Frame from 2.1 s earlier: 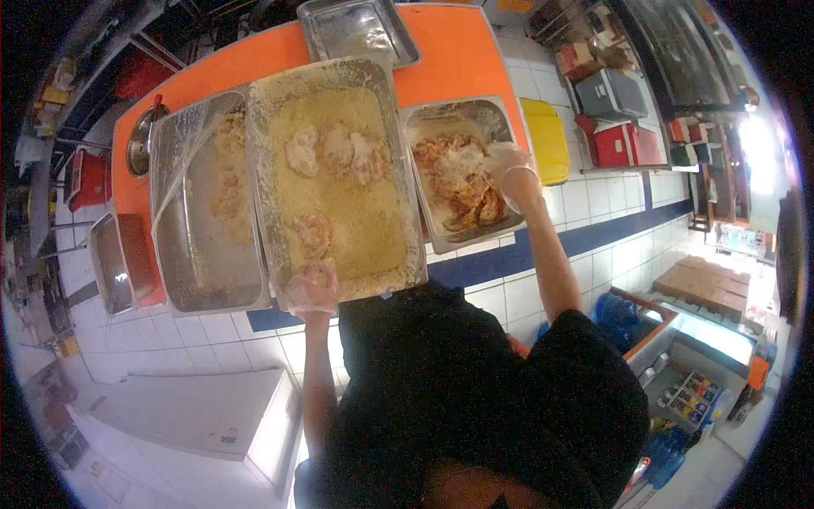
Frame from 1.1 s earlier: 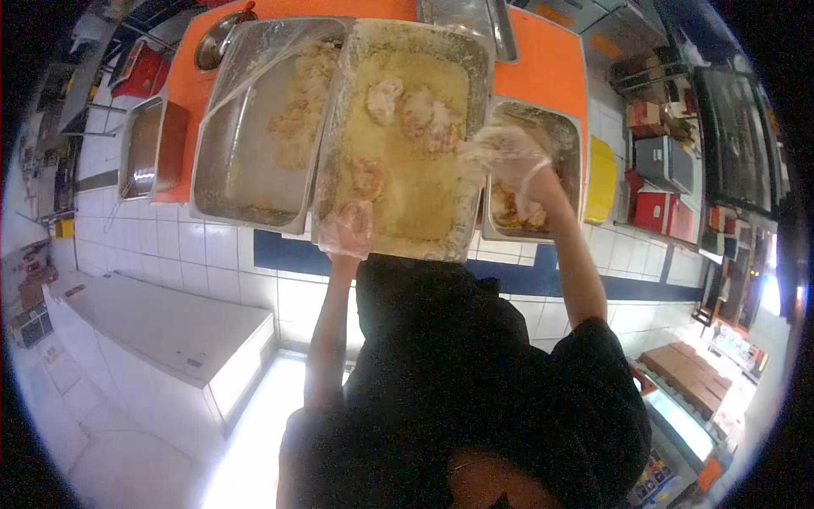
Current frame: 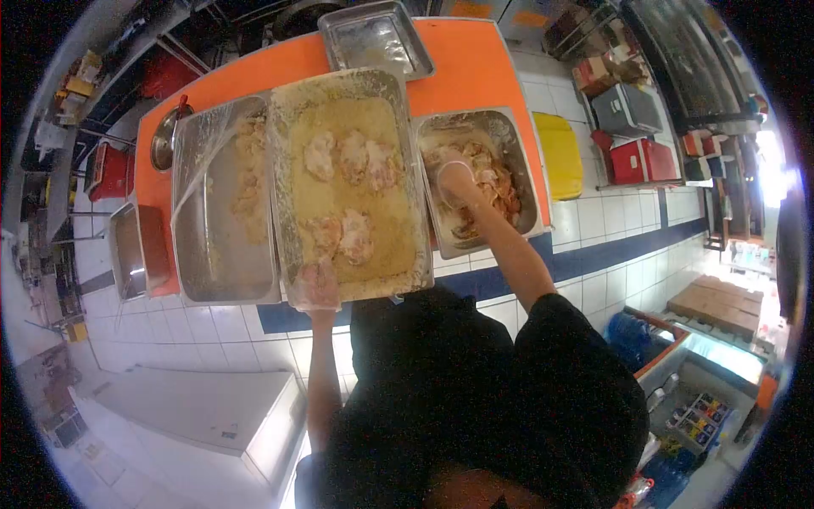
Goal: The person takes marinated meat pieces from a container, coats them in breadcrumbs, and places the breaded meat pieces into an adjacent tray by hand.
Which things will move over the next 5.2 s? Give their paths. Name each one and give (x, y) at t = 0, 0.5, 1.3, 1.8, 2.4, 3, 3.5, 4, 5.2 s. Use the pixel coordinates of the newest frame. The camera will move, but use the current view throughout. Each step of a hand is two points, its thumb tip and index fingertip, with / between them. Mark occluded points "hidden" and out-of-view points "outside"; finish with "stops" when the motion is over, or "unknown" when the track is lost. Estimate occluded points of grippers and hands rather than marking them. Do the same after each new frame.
marinated meat piece: hidden hidden hidden (450, 174) (462, 167) (375, 255) hidden hidden (378, 237)
left hand: (324, 264)/(319, 267) (324, 262)/(320, 266) (327, 263)/(322, 265) (326, 267)/(322, 268) (325, 261)/(318, 264) (321, 265)/(315, 266) (320, 248)/(313, 234) (304, 193)/(307, 195) (316, 265)/(322, 257)
right hand: (434, 170)/(435, 157) (459, 138)/(461, 135) (493, 156)/(495, 144) (449, 185)/(451, 184) (472, 186)/(463, 167) (392, 261)/(385, 252) (370, 220)/(362, 213) (316, 196)/(318, 195) (334, 227)/(341, 220)

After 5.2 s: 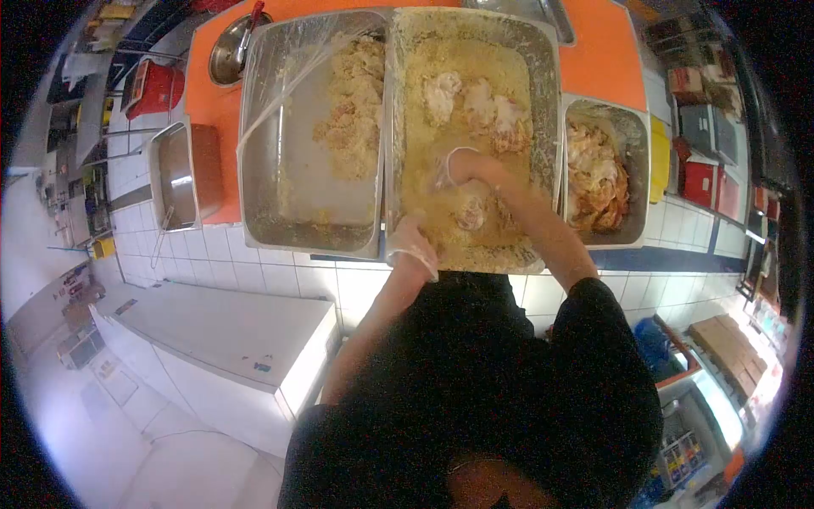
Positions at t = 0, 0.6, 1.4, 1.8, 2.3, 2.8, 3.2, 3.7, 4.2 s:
pinkish marinated meat piece: (440, 186) (438, 183) (466, 159) (485, 143) (475, 151) (481, 148) (454, 156) (477, 143) (519, 178)
left hand: (422, 223)/(427, 213) (424, 221)/(425, 213) (417, 204)/(431, 200) (453, 164)/(429, 140) (468, 168)/(435, 130) (470, 188)/(453, 143) (437, 196)/(430, 171) (453, 157)/(462, 138) (514, 189)/(510, 164)
right hand: (448, 183)/(455, 176) (445, 183)/(451, 177) (422, 226)/(424, 221) (476, 148)/(469, 144) (467, 163)/(469, 153) (470, 161)/(472, 155) (452, 167)/(449, 157) (523, 211)/(526, 198) (520, 224)/(519, 192)

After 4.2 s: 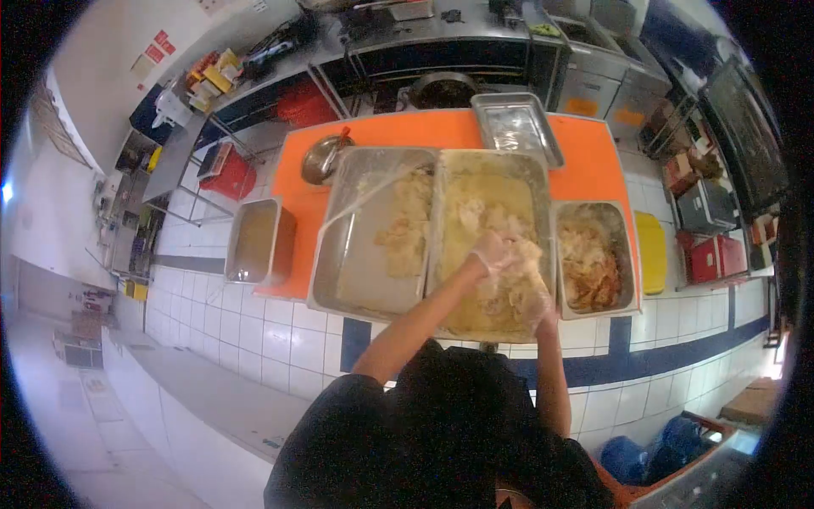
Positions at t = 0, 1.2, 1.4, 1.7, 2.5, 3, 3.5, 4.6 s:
pinkish marinated meat piece: (524, 258) (401, 282) stops
pale marinated meat piece: (495, 299) (495, 299) (495, 299) (495, 299) (484, 249) (482, 298) (481, 308) (492, 266)
left hand: (518, 259)/(515, 244) (367, 267)/(365, 257) (380, 271)/(385, 260) (437, 297)/(443, 286) (477, 261)/(471, 261) (476, 306)/(474, 302) (469, 316)/(469, 310) (492, 265)/(485, 239)
right hand: (528, 294)/(527, 274) (450, 280)/(453, 273) (454, 289)/(456, 282) (468, 289)/(467, 284) (503, 273)/(504, 270) (486, 304)/(485, 305) (488, 319)/(484, 313) (501, 263)/(496, 264)

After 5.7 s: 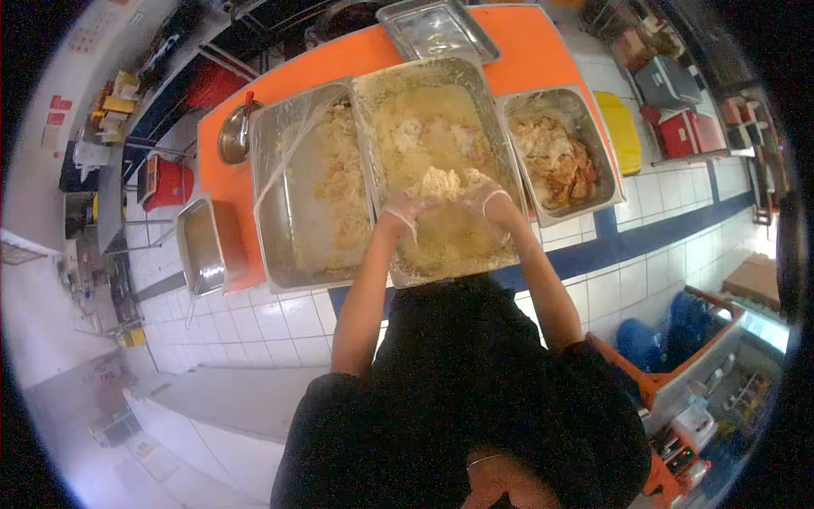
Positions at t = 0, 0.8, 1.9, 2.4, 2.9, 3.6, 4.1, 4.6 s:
pale marinated meat piece: (441, 185) (453, 182) (350, 245) stops
small pale marinated meat piece: (407, 135) (407, 135) (407, 135) (407, 135) hidden hidden (415, 117) (411, 140)
left hand: (433, 199)/(434, 193) (368, 195)/(378, 176) (394, 226)/(396, 214) (394, 166)/(411, 164) (432, 257)/(427, 252) (439, 116)/(405, 93) (459, 194)/(421, 177) (422, 208)/(415, 196)
right hand: (464, 203)/(461, 196) (440, 204)/(437, 195) (443, 222)/(443, 219) (431, 185)/(433, 183) (451, 242)/(447, 237) (465, 170)/(466, 162) (424, 124)/(415, 116) (420, 150)/(412, 141)

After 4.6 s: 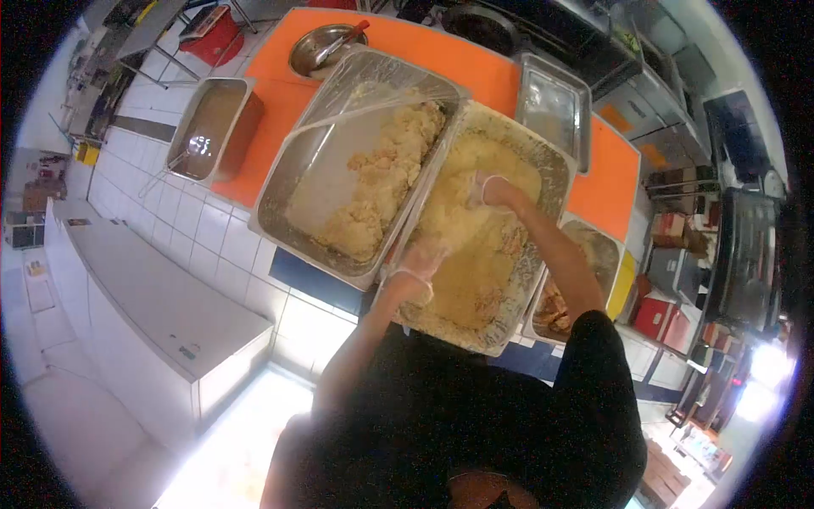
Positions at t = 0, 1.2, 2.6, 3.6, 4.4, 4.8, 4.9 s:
small pale marinated meat piece: (474, 187) (446, 273) hidden (350, 236) stops
large marinated meat piece: (511, 242) (511, 242) (511, 242) (511, 246) (496, 287) (499, 300) (501, 310)
left hand: (442, 253)/(440, 235) (439, 264)/(444, 256) (404, 217)/(412, 207) (496, 235)/(486, 214) (515, 236)/(511, 192) (506, 206)/(496, 171) (506, 208)/(500, 184)
right hand: (475, 202)/(473, 188) (447, 298)/(458, 283) (424, 241)/(432, 232) (518, 255)/(506, 247) (501, 283)/(498, 273) (499, 302)/(503, 289) (502, 309)/(502, 296)

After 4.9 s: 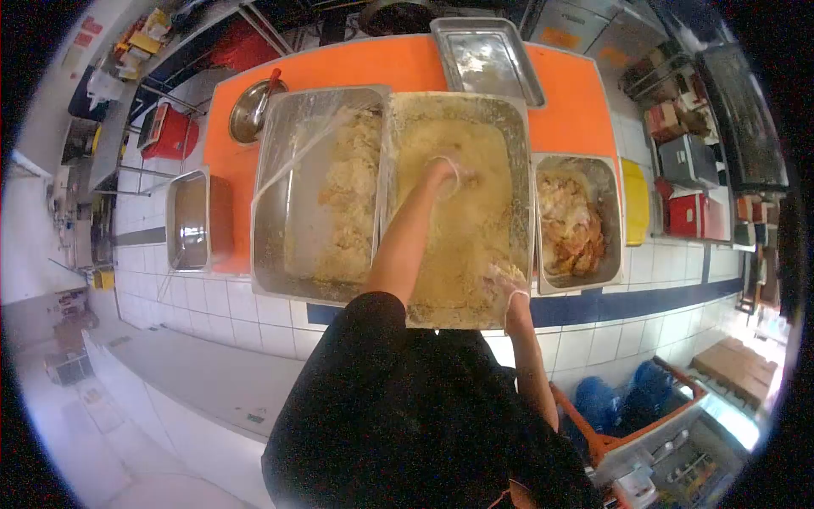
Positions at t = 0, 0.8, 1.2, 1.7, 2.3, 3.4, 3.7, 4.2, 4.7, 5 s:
large marinated meat piece: (505, 276) (464, 209) (489, 256) (341, 237) (337, 203) (352, 202) stops
marinated meat piece: hidden hidden hidden hidden hidden (491, 268) (514, 288) (499, 269) (469, 263) (449, 229)
left hand: (475, 175)/(461, 155) (451, 196)/(462, 202) (447, 230)/(443, 219) (316, 217)/(343, 217) (333, 201)/(330, 184) (463, 250)/(461, 258) (503, 274)/(495, 262) (441, 248)/(432, 224) (442, 273)/(440, 269) (444, 226)/(436, 215)
right hand: (501, 276)/(498, 263) (466, 248)/(464, 238) (485, 263)/(491, 251) (346, 248)/(351, 237) (342, 226)/(345, 217) (475, 284)/(474, 276) (497, 299)/(500, 289) (485, 286)/(489, 281) (469, 272)/(462, 271) (449, 245)/(449, 243)

